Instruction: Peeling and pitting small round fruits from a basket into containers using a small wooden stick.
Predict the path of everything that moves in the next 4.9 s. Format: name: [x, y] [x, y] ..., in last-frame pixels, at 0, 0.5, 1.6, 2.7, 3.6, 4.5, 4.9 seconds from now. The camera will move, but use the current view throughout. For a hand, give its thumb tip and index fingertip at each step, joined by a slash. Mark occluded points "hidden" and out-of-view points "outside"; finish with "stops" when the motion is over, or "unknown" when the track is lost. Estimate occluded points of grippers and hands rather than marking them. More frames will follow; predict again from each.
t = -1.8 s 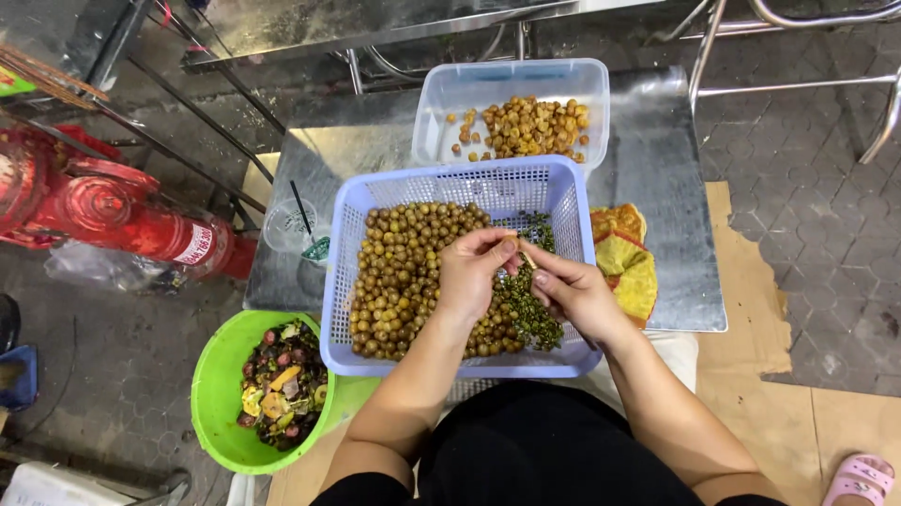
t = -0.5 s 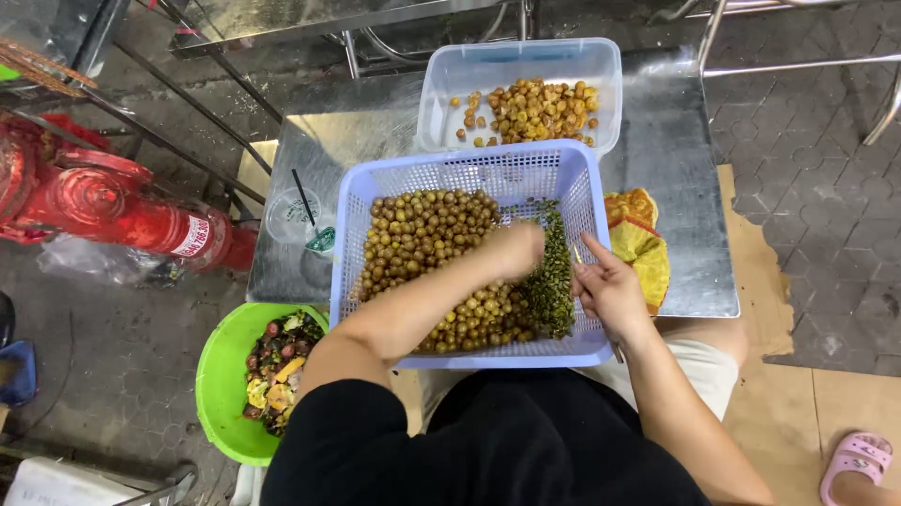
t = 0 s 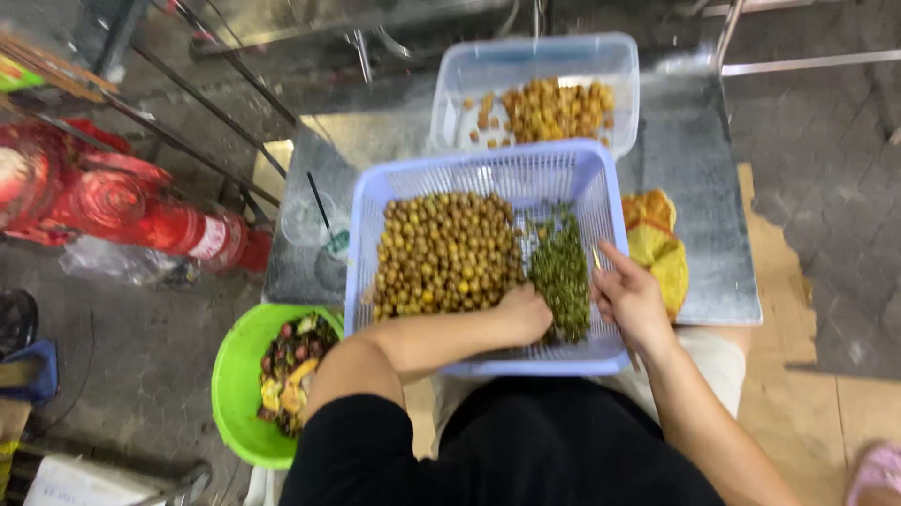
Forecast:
small wooden stick with brass tip: [598, 264] [829, 303] [587, 270] [586, 247] [586, 253] [580, 261] [591, 259]
small round yellow-brown fruit: hidden hidden [573, 246] [578, 227] [560, 227] [563, 240] [557, 244]
left hand: [537, 331]/[533, 325] [546, 297]/[562, 294] [571, 255]/[571, 237] [566, 231]/[568, 217] [561, 238]/[535, 193] [562, 248]/[546, 198] [559, 247]/[553, 211]
right hand: [597, 276]/[600, 243] [887, 302]/[860, 311] [592, 278]/[586, 246] [581, 267]/[584, 221] [591, 263]/[594, 220] [582, 275]/[578, 233] [590, 274]/[585, 241]

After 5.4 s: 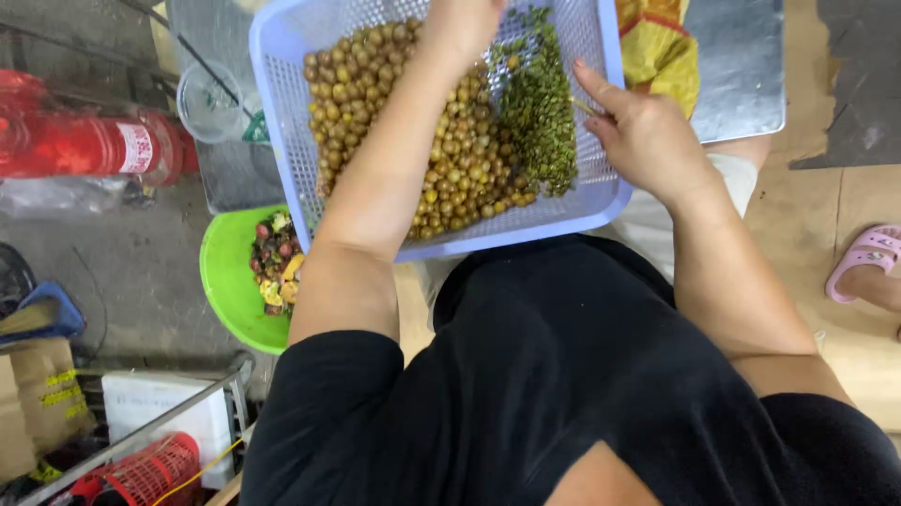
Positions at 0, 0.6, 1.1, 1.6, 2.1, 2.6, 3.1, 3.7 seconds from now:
small wooden stick with brass tip: [588, 111] [581, 64] [590, 63] [636, 34] [560, 68] [572, 61] [564, 70] [556, 66]
small round yellow-brown fruit: [514, 62] [514, 62] [514, 62] [518, 18] [537, 41] [556, 38] [537, 24] [533, 54]
left hand: outside/[499, 1] [509, 33]/[515, 7] [510, 12]/outside [512, 26]/[527, 14] [529, 49]/[531, 23] [546, 44]/[552, 24] [533, 36]/[531, 11] [505, 61]/[511, 39]
right hand: [591, 109]/[573, 70] [581, 82]/[574, 30] [589, 90]/[590, 17] [636, 49]/outside [567, 89]/[547, 40] [582, 77]/[566, 31] [579, 86]/[561, 27] [563, 97]/[555, 25]

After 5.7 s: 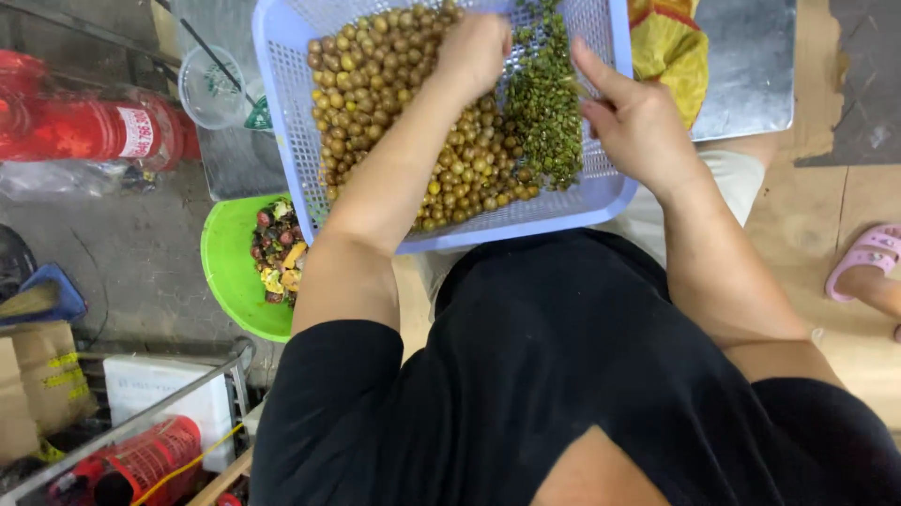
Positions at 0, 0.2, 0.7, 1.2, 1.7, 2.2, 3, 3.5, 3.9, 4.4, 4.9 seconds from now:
small wooden stick with brass tip: hidden hidden [583, 20] [563, 19] [556, 30] [562, 43] [562, 62] [598, 75] [588, 77] [571, 64] [576, 87]
right hand: [583, 108]/[582, 48] [591, 92]/[584, 38] [584, 45]/outside [563, 41]/outside [560, 50]/[544, 3] [563, 67]/[554, 15] [570, 84]/[563, 12] [592, 91]/[589, 45] [583, 94]/[578, 52] [575, 81]/[560, 34] [583, 106]/[576, 25]

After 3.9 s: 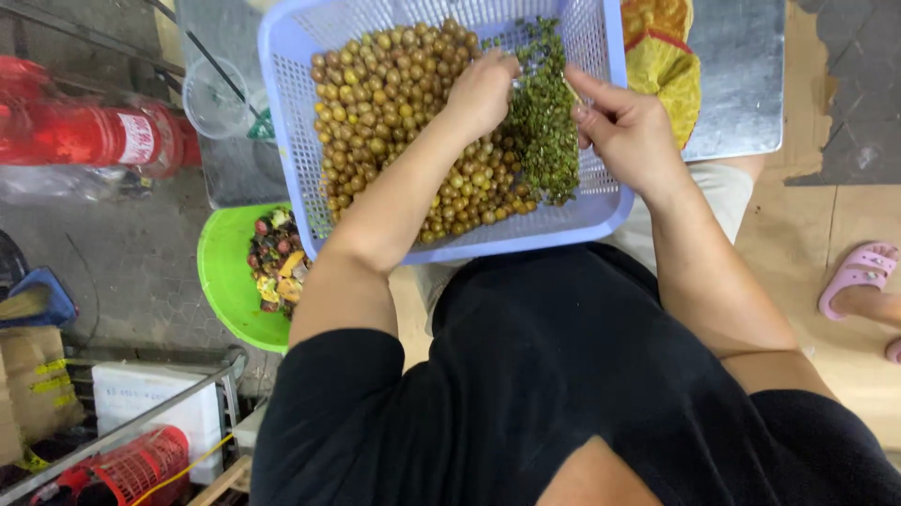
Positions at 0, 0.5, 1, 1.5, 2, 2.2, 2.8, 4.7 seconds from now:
small wooden stick with brass tip: [577, 98] [561, 85] [566, 106] [575, 94] [575, 107] [575, 112] [567, 74] [582, 83]
small round yellow-brown fruit: hidden [536, 56] [545, 55] [555, 69] hidden hidden hidden hidden
left hand: [495, 89]/[509, 79] [527, 71]/[531, 37] [531, 65]/[542, 42] [533, 74]/[542, 54] [498, 42]/[505, 45] [494, 59]/[499, 58] [529, 62]/[539, 34] outside
right hand: [572, 114]/[568, 74] [565, 101]/[550, 56] [572, 125]/[566, 48] [580, 112]/[578, 52] [584, 122]/[573, 86] [578, 129]/[567, 78] [569, 91]/[558, 43] [582, 101]/[573, 58]

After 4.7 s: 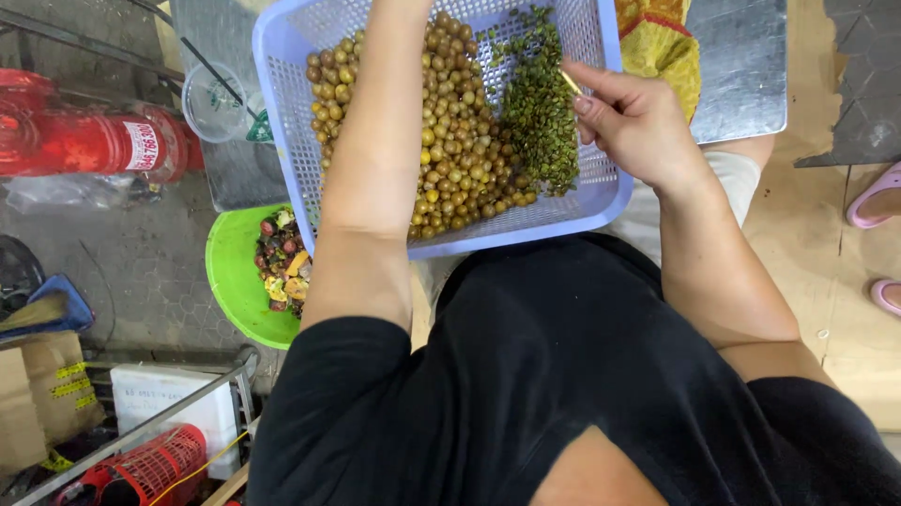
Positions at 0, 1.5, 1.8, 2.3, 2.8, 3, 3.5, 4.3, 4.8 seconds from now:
small wooden stick with brass tip: [576, 89] [595, 60] [590, 44] [591, 50] [585, 69] [589, 75] [586, 72] [580, 86] [575, 92]
small round yellow-brown fruit: hidden hidden hidden hidden [559, 31] [548, 36] [548, 38] [552, 50] [536, 50]
left hand: [496, 6]/[494, 5] [535, 25]/[539, 14] [562, 13]/outside [573, 38]/[582, 8] [557, 36]/[561, 5] [538, 42]/[554, 17] [557, 58]/outside [566, 63]/outside [547, 60]/outside
right hand: [576, 106]/[566, 64] [598, 77]/[592, 29] [591, 65]/[585, 8] [598, 68]/[585, 21] [590, 93]/[578, 40] [592, 102]/[580, 27] [588, 95]/[586, 12] [581, 107]/[576, 50] [579, 111]/[574, 32]

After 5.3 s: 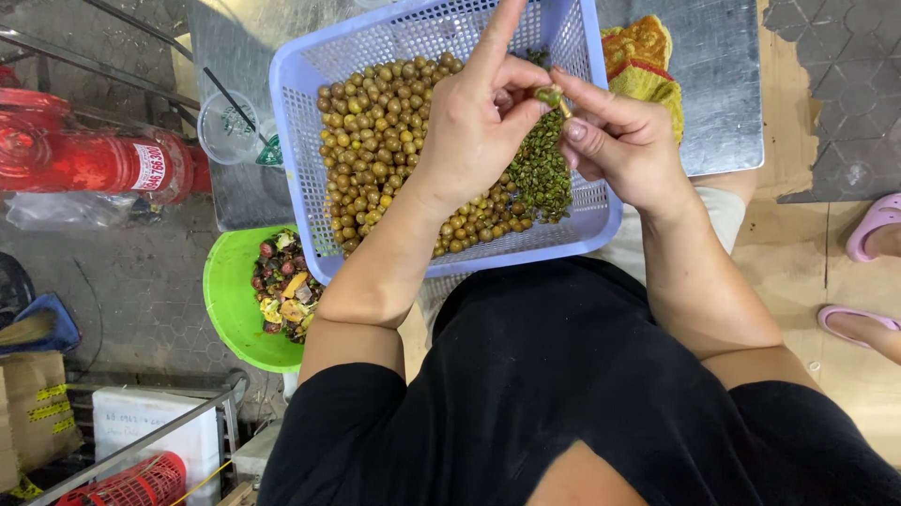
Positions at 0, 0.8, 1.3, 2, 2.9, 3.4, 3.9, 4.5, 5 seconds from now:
small wooden stick with brass tip: [566, 111] [574, 124] [591, 123] [571, 105] [560, 106] [567, 101] [580, 110] [592, 119] [567, 108]
right hand: [573, 124]/[563, 71] [572, 134]/[565, 96] [583, 131]/[576, 92] [577, 121]/[565, 77] [566, 128]/[562, 62] [568, 118]/[565, 70] [577, 147]/[564, 115] [587, 133]/[579, 98] [570, 120]/[556, 83]

